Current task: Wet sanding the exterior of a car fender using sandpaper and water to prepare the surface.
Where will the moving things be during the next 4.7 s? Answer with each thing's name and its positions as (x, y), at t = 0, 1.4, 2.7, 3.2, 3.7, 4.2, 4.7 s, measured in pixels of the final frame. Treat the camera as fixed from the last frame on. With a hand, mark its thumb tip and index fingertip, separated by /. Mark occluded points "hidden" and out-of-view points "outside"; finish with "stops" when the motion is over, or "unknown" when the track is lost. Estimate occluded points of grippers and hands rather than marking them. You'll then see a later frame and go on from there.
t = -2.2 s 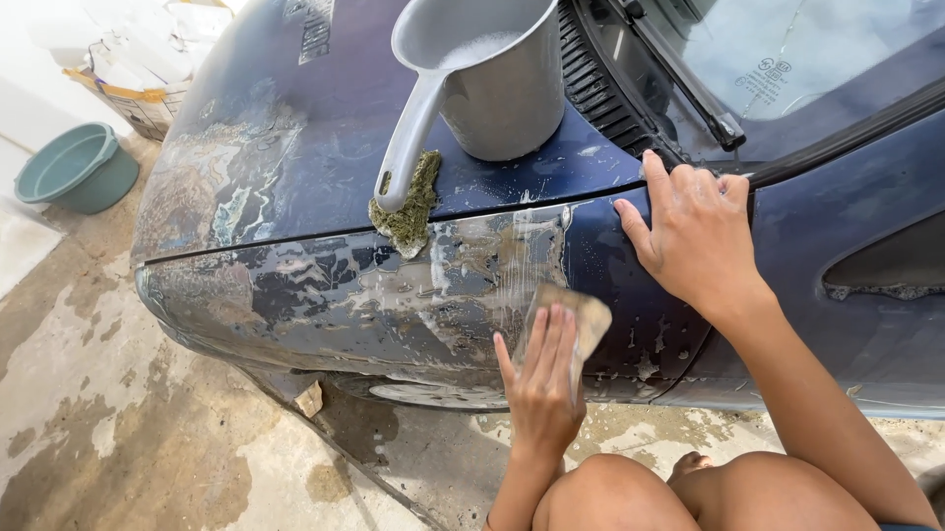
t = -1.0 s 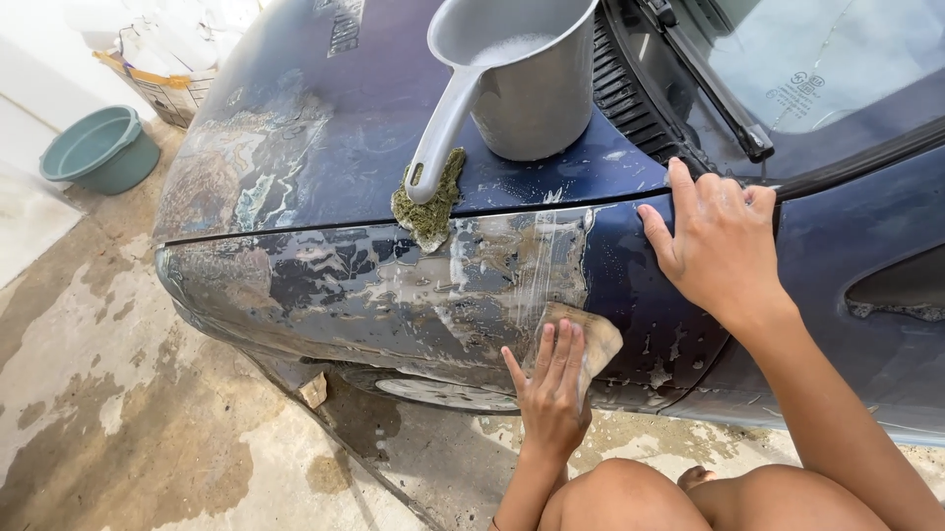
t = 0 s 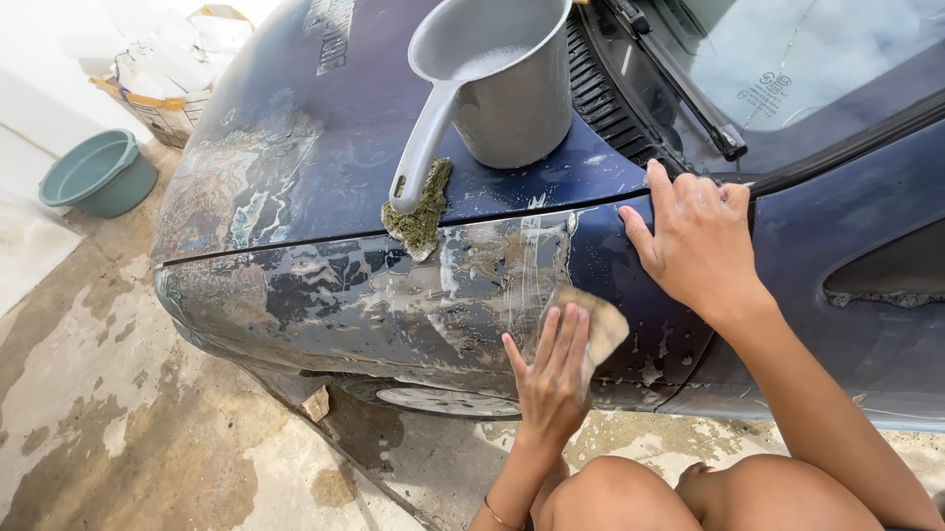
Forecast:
tan sandpaper sheet: (588, 327) (582, 254) (587, 340) (569, 288) (557, 241) (573, 314) (567, 288)
left hand: (583, 354)/(584, 314) (590, 291)/(581, 247) (579, 365)/(580, 325) (567, 318)/(563, 279) (563, 279)/(560, 233) (572, 341)/(567, 303) (563, 316)/(565, 279)

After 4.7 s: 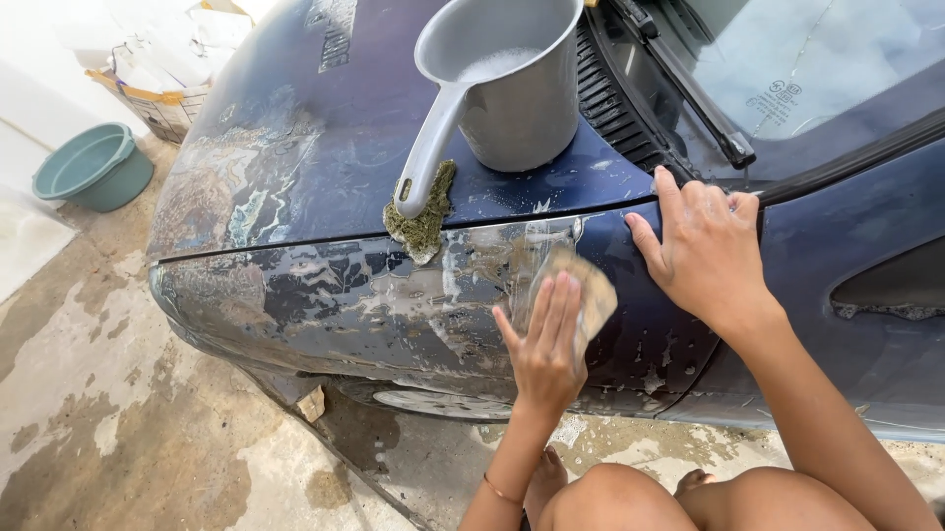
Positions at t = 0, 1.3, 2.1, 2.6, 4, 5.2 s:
tan sandpaper sheet: (576, 292) (574, 243) (568, 229) (576, 339) (570, 362) (580, 333)
left hand: (571, 321)/(575, 284) (588, 277)/(582, 236) (586, 255)/(582, 219) (582, 366)/(579, 331) (571, 385)/(568, 350) (576, 355)/(580, 324)

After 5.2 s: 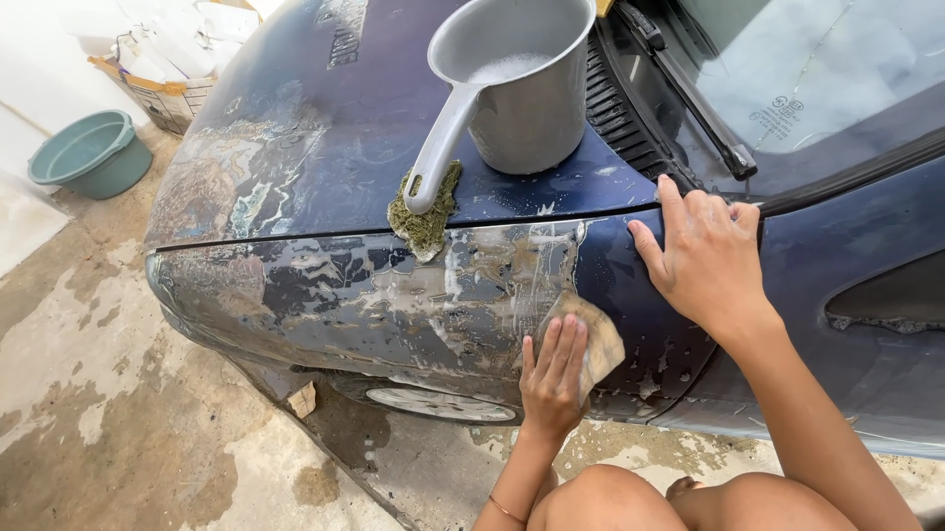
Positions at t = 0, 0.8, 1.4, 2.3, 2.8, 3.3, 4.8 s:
tan sandpaper sheet: (583, 336) (589, 320) (571, 272) (693, 206) (727, 165) (761, 160) (691, 216)
green scouring pad: (422, 215) (422, 215) (422, 215) (574, 313) (601, 268) (552, 230) (614, 323)
left hand: (578, 358)/(584, 326) (591, 351)/(589, 315) (499, 225)/(498, 211) (596, 343)/(597, 315) (625, 307)/(623, 270) (576, 257)/(567, 221) (623, 353)/(637, 330)
right hand: (635, 221)/(670, 175) (638, 220)/(675, 175) (649, 264)/(601, 255) (736, 223)/(735, 204) (756, 184)/(763, 179) (795, 188)/(795, 171) (730, 232)/(735, 218)

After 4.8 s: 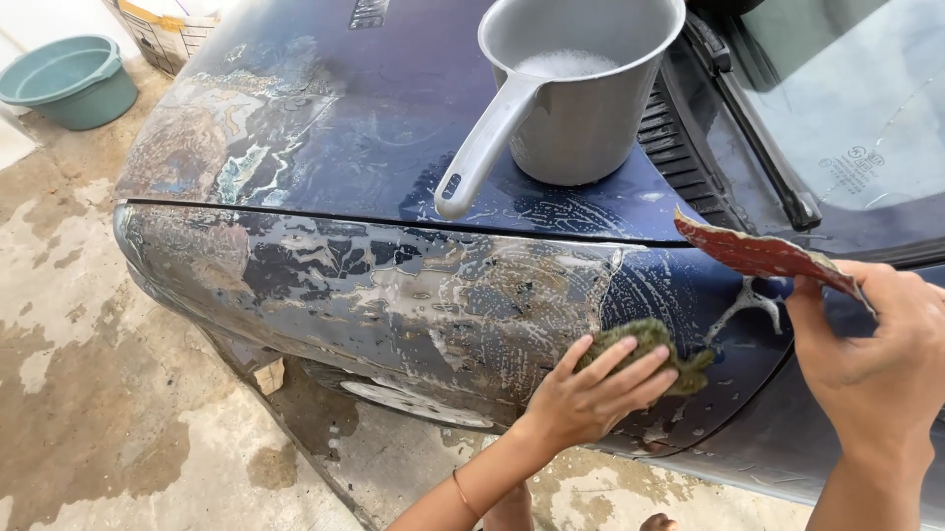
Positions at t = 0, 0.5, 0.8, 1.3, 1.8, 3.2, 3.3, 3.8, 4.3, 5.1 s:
tan sandpaper sheet: (768, 257) (740, 288) (625, 294) (612, 311) (595, 325) (572, 307) (584, 333) (570, 274) (557, 259) (543, 257)
green scouring pad: (642, 355) (565, 197) (530, 174) (516, 205) stops
left hand: (649, 392)/(675, 373) (571, 216)/(575, 188) (538, 195)/(525, 167) (641, 322)/(620, 256) (623, 355)/(607, 282) (602, 311)/(637, 285) (626, 346)/(651, 314) (605, 291)/(629, 245) (597, 274)/(607, 216) (614, 253)/(593, 208)
right hand: (814, 284)/(826, 269) (788, 289)/(772, 259) (694, 302)/(648, 261) (721, 296)/(696, 268) (722, 246)/(749, 209) (710, 252)/(745, 213) (711, 254)/(746, 216) (705, 253)/(737, 217) (714, 250)/(749, 214) (714, 253)/(749, 215)

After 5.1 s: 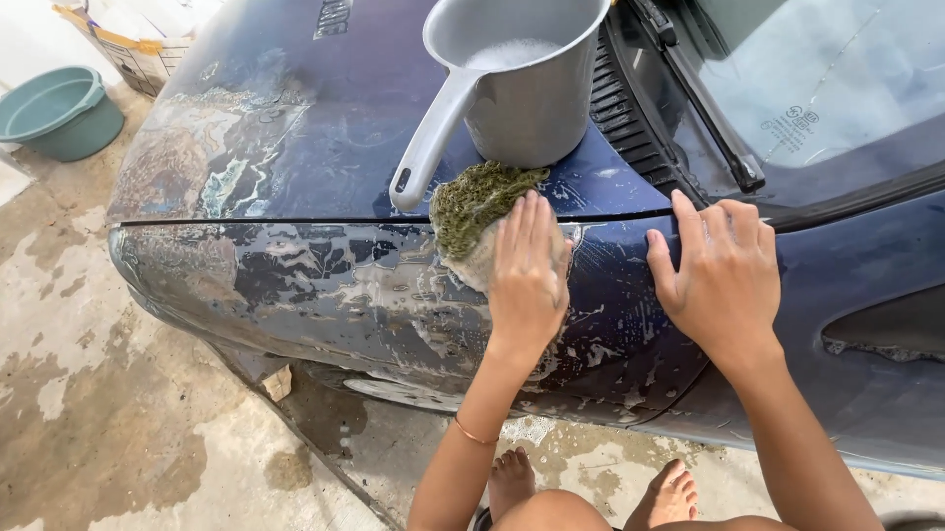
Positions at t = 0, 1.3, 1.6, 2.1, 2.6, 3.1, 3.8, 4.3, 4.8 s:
tan sandpaper sheet: (505, 251) (514, 304) (485, 315) (547, 353) (523, 371) (525, 349) (522, 351) (519, 361) (522, 364)
left hand: (567, 239)/(545, 201) (569, 322)/(568, 291) (535, 326)/(529, 292) (584, 360)/(595, 342) (567, 378)/(569, 358) (575, 359)/(574, 331) (573, 356)/(572, 335) (568, 370)/(567, 347) (569, 372)/(569, 351)
right hand: (657, 230)/(683, 192) (649, 237)/(681, 208) (647, 239)/(680, 211) (647, 238)/(680, 212) (649, 238)/(682, 215) (651, 238)/(684, 214) (647, 237)/(679, 217) (645, 238)/(678, 224) (646, 239)/(680, 225)

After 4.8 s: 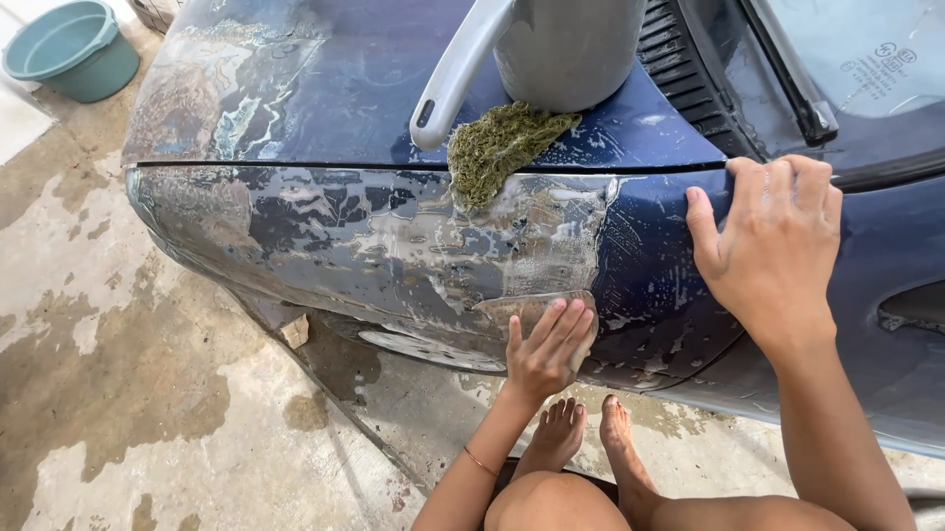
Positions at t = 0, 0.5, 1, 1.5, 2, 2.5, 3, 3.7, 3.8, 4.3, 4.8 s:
tan sandpaper sheet: (539, 320) (549, 236) (569, 204) (569, 205) (570, 208) (571, 191) (573, 188) (548, 248) (533, 283) (559, 269) (566, 278)
left hand: (589, 331)/(592, 310) (611, 254)/(611, 206) (632, 226)/(630, 180) (623, 237)/(627, 183) (630, 238)/(634, 189) (628, 221)/(634, 173) (640, 214)/(643, 164) (592, 273)/(604, 234) (571, 302)/(585, 265) (596, 290)/(610, 246) (598, 297)/(607, 255)
right hand: (696, 189)/(739, 173) (697, 188)/(740, 168) (696, 191)/(742, 169) (696, 186)/(742, 162) (697, 186)/(743, 164) (700, 187)/(742, 162) (703, 184)/(751, 156) (698, 188)/(746, 154) (702, 185)/(749, 158) (700, 189)/(747, 162) (698, 188)/(744, 165)

